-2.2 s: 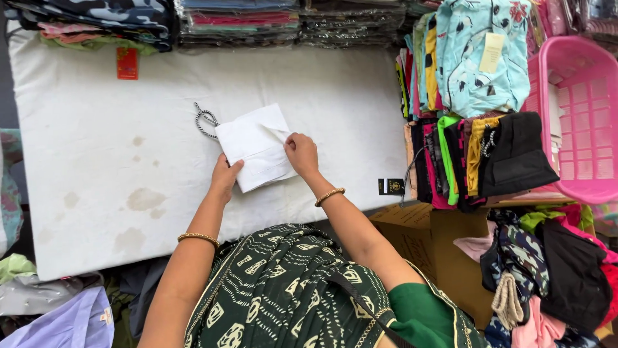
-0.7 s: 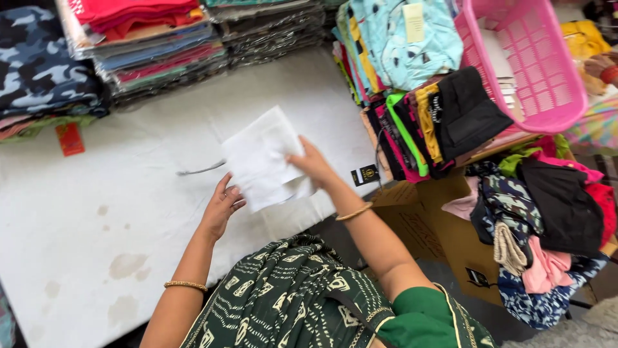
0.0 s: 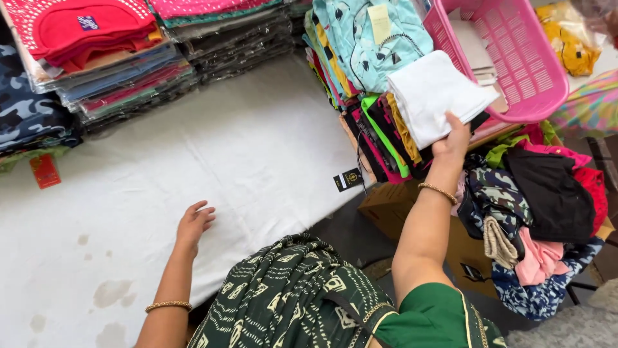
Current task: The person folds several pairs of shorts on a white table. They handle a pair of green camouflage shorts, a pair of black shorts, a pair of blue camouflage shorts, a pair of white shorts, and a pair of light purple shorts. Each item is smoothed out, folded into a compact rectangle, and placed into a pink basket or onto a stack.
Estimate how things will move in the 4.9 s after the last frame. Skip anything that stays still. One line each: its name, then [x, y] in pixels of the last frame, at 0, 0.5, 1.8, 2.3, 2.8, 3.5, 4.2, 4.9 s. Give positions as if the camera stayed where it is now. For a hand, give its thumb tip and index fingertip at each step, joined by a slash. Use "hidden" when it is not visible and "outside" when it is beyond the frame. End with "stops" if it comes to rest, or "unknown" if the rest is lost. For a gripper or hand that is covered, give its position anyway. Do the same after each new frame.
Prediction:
light purple garment: hidden hidden hidden hidden hidden [229, 143] [216, 157] [288, 120]
left hand: [208, 212]/[207, 203] [194, 219]/[195, 211] unknown
right hand: [447, 115]/[456, 101] [458, 126]/[453, 115] [416, 82]/[433, 70] [259, 113]/[254, 103] [156, 266]/[126, 244] [303, 126]/[306, 125] [288, 117]/[284, 111] [367, 8]/outside

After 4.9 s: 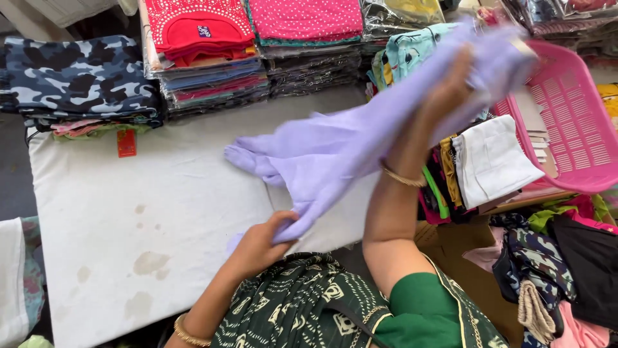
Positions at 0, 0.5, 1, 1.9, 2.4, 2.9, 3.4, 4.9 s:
light purple garment: [352, 140] [206, 185] [212, 167] [194, 187] [185, 218] [189, 222] [201, 207] [173, 197]
left hand: [292, 242]/[293, 217] [118, 245]/[121, 231] [135, 225]/[145, 209] [79, 248]/[73, 225] [25, 278]/[37, 264] [44, 271]/[43, 260] [33, 325]/[55, 302] [93, 251]/[95, 237]
right hand: [448, 59]/[457, 45] [225, 148]/[210, 133] [219, 209]/[223, 187] [241, 213]/[235, 180] [310, 165]/[311, 153] [324, 158]/[324, 144] [446, 86]/[434, 87] [293, 136]/[294, 134]

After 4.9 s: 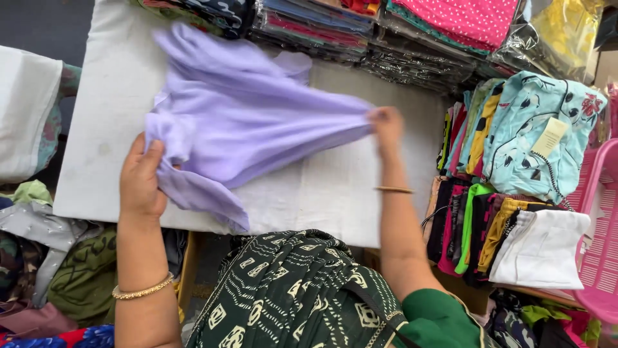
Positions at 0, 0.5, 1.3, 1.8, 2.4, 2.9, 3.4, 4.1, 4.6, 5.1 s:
light purple garment: [241, 121] [322, 119] [330, 154] [325, 154] [322, 160] [319, 146] [329, 125] [312, 130] [306, 135] [302, 132]
left hand: [159, 141]/[163, 127] [256, 148]/[262, 135] [250, 213]/[253, 210] [230, 143]/[227, 119] [263, 124]/[254, 104] [255, 57]/[256, 53] unknown
right hand: [371, 116]/[373, 114] [326, 172]/[335, 159] [414, 225]/[403, 221] [403, 231]/[395, 229] [398, 189]/[400, 178] [408, 110]/[418, 109] [428, 80]/[439, 76] [404, 180]/[419, 178] [400, 205]/[402, 204] [416, 173]/[422, 164]

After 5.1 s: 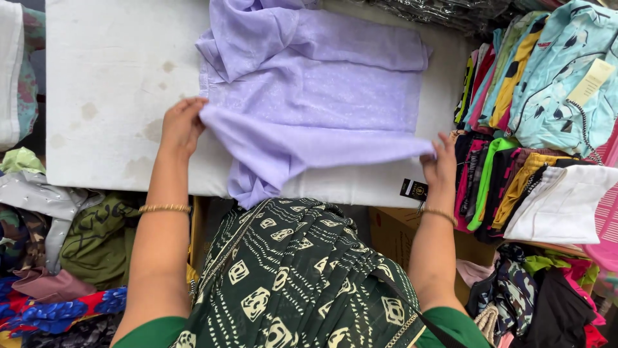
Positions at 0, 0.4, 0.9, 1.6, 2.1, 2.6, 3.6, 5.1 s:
light purple garment: [309, 97] [311, 78] [307, 71] [315, 70] [317, 91] [325, 96] [311, 92] [327, 98]
left hand: [200, 104]/[205, 101] [212, 89]/[206, 78] [209, 93]/[205, 80] [201, 107]/[196, 99] [219, 127]/[213, 117] [226, 130]/[217, 129] [274, 153]/[276, 127] [293, 147]/[282, 129]
right hand: [433, 143]/[440, 133] [345, 138]/[342, 128] [368, 57]/[382, 32] [410, 140]/[413, 138] [414, 158]/[425, 155] [411, 165]/[424, 152] [361, 41]/[367, 31] [472, 120]/[475, 116]

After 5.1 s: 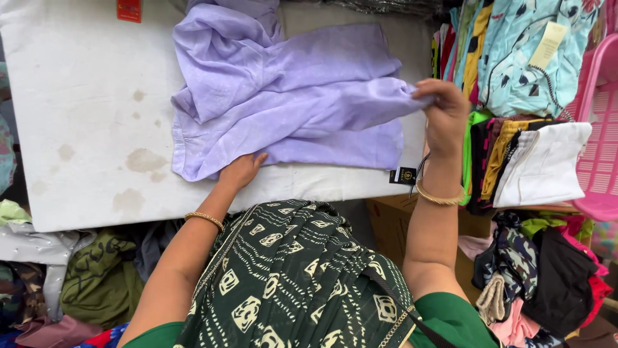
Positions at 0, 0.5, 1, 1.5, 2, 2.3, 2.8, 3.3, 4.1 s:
light purple garment: [287, 102] [286, 98] [291, 100] [291, 101] [293, 106] [296, 105] [289, 105] [297, 100] [300, 91]
left hand: [266, 154]/[254, 139] [231, 163]/[215, 138] [212, 136]/[206, 121] [200, 158]/[190, 149] [200, 178]/[196, 173] [197, 176]/[194, 166] [261, 166]/[265, 145] [268, 164]/[268, 140] [230, 21]/[201, 10]
right hand: [426, 100]/[427, 95] [407, 135]/[408, 130] [405, 128]/[417, 110] [398, 147]/[413, 138] [408, 153]/[421, 138] [404, 156]/[417, 141] [325, 151]/[327, 132] [370, 142]/[379, 124] [366, 39]/[369, 16]

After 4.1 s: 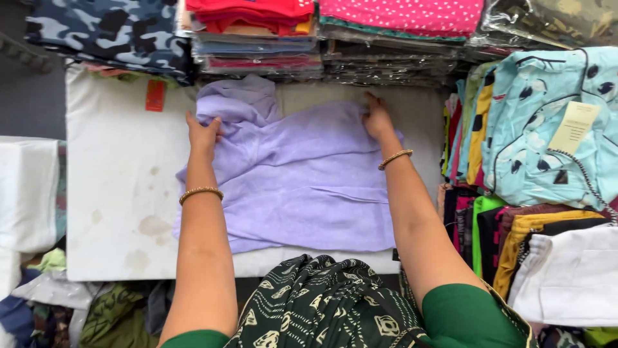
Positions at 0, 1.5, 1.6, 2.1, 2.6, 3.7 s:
light purple garment: [290, 174] [265, 200] [266, 200] [264, 212] [268, 214] [271, 220]
left hand: [219, 119]/[195, 111] [174, 213]/[158, 193] [178, 218]/[161, 197] [175, 230]/[171, 210] [176, 236]/[184, 221] [181, 196]/[183, 183]
right hand: [365, 116]/[366, 95] [338, 207]/[339, 199] [293, 207]/[295, 192] [246, 257]/[244, 251] [374, 213]/[373, 210] [265, 275]/[259, 271]

